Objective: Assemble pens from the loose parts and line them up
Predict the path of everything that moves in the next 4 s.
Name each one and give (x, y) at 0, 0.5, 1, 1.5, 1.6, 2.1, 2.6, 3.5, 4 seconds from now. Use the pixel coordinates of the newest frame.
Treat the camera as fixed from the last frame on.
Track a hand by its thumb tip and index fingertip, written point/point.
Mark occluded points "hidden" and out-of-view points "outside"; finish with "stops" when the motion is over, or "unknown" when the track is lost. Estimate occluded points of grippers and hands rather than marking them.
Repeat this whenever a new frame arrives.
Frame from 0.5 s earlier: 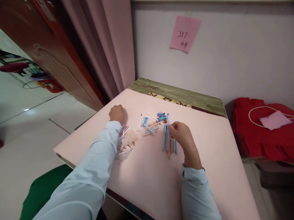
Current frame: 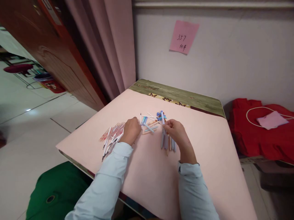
lavender-blue pen: (164, 121) (155, 123) (157, 121) (154, 120) (154, 120) (153, 117) (159, 119) stops
left hand: (137, 125)/(139, 124) (154, 118)/(157, 120) (157, 118)/(162, 119) (154, 117)/(157, 118) (154, 117)/(156, 117) (155, 115)/(156, 116) (159, 111)/(152, 105) (158, 110)/(149, 104) (157, 113)/(147, 104)
right hand: (165, 126)/(164, 128) (157, 125)/(155, 129) (159, 121)/(157, 129) (159, 118)/(158, 131) (157, 121)/(157, 129) (158, 122)/(159, 126) (161, 119)/(160, 125) (159, 120)/(162, 124) (159, 122)/(158, 127)

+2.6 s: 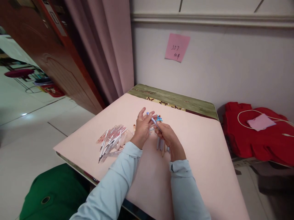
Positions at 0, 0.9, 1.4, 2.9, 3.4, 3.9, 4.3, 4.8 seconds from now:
lavender-blue pen: (154, 121) (153, 119) (152, 120) (164, 118) hidden hidden hidden hidden
light blue pen: (167, 144) (167, 144) (167, 144) (167, 144) (167, 144) (170, 139) (168, 129) (144, 125)
left hand: (154, 114)/(148, 109) (153, 113)/(145, 108) (152, 116)/(143, 108) (139, 130)/(137, 120) (138, 125)/(138, 122) (159, 143)/(161, 141) (159, 130)/(161, 131) (147, 123)/(147, 122)
right hand: (156, 121)/(155, 127) (154, 122)/(158, 126) (153, 124)/(153, 129) (163, 118)/(163, 117) (161, 124)/(163, 126) (169, 135)/(173, 137) (169, 126)/(169, 125) (152, 120)/(152, 126)

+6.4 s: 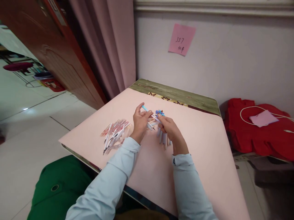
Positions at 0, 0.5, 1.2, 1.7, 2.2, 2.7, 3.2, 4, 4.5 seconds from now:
light blue pen: (153, 116) (157, 122) hidden hidden hidden hidden hidden hidden hidden
light blue pen: hidden hidden hidden (170, 133) (169, 121) (150, 120) (146, 117) (144, 113) (149, 119)
left hand: (153, 111)/(144, 103) (143, 126)/(140, 118) (138, 125)/(140, 120) (144, 128)/(147, 124) (154, 122)/(154, 124) (151, 115)/(151, 114) (149, 112)/(150, 116) (147, 112)/(147, 110) (151, 115)/(142, 106)
right hand: (156, 116)/(157, 122) (157, 123)/(157, 120) (152, 124)/(151, 125) (168, 131)/(173, 136) (168, 120)/(167, 121) (153, 120)/(149, 126) (148, 118)/(147, 125) (147, 114)/(147, 124) (152, 117)/(150, 126)

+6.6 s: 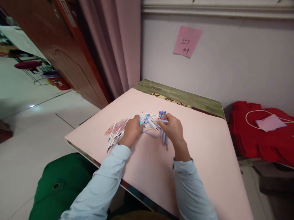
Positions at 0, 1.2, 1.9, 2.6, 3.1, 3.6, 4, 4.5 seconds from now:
peach-orange pen: hidden (179, 129) (156, 121) (151, 118) (153, 117) (153, 114) (153, 116) (157, 117)
left hand: (142, 125)/(140, 118) (140, 128)/(138, 128) (157, 115)/(160, 118) (154, 113)/(152, 114) (154, 111)/(155, 109) (154, 112)/(153, 110) (157, 115)/(147, 104) (157, 113)/(147, 103)
right hand: (160, 122)/(162, 122) (180, 128)/(179, 132) (153, 119)/(151, 124) (152, 118)/(150, 125) (153, 115)/(152, 122) (149, 119)/(152, 123) (154, 118)/(153, 124) (157, 116)/(155, 124)

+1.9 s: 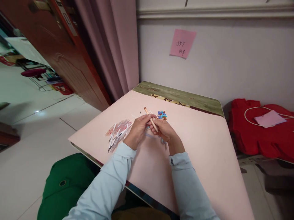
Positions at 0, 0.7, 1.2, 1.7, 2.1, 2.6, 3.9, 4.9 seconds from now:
peach-orange pen: (151, 119) (148, 117) (149, 115) (148, 113) (150, 115) (153, 116) (165, 120) (163, 116)
left hand: (153, 114)/(157, 117) (150, 113)/(149, 113) (150, 110)/(152, 109) (151, 111)/(150, 110) (154, 114)/(145, 104) (154, 113)/(145, 104) (147, 116)/(140, 108) (137, 125)/(137, 123)
right hand: (150, 118)/(149, 124) (149, 118)/(148, 124) (150, 114)/(149, 121) (146, 118)/(149, 123) (151, 117)/(150, 123) (154, 115)/(153, 124) (159, 120)/(164, 121) (161, 117)/(158, 116)

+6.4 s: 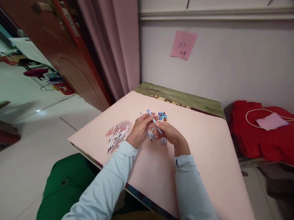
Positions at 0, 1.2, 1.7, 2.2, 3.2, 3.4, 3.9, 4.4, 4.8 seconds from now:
blue pen: (155, 122) (157, 118) (159, 117) (170, 119) hidden hidden hidden hidden hidden
peach-orange pen: (166, 140) (166, 140) (166, 140) (166, 140) (166, 140) (166, 140) (171, 134) (153, 123) (149, 120)
left hand: (156, 116)/(155, 115) (158, 112)/(150, 106) (157, 112)/(149, 106) (151, 115)/(145, 107) (142, 124)/(143, 121) (144, 124)/(144, 121) (148, 124)/(148, 122) (153, 118)/(153, 116) (151, 116)/(149, 117)
right hand: (155, 123)/(152, 129) (160, 116)/(157, 125) (161, 116)/(159, 125) (164, 121)/(169, 121) (159, 124)/(156, 117) (167, 129)/(172, 134) (170, 137)/(173, 139) (155, 122)/(151, 132) (149, 123)/(149, 128)

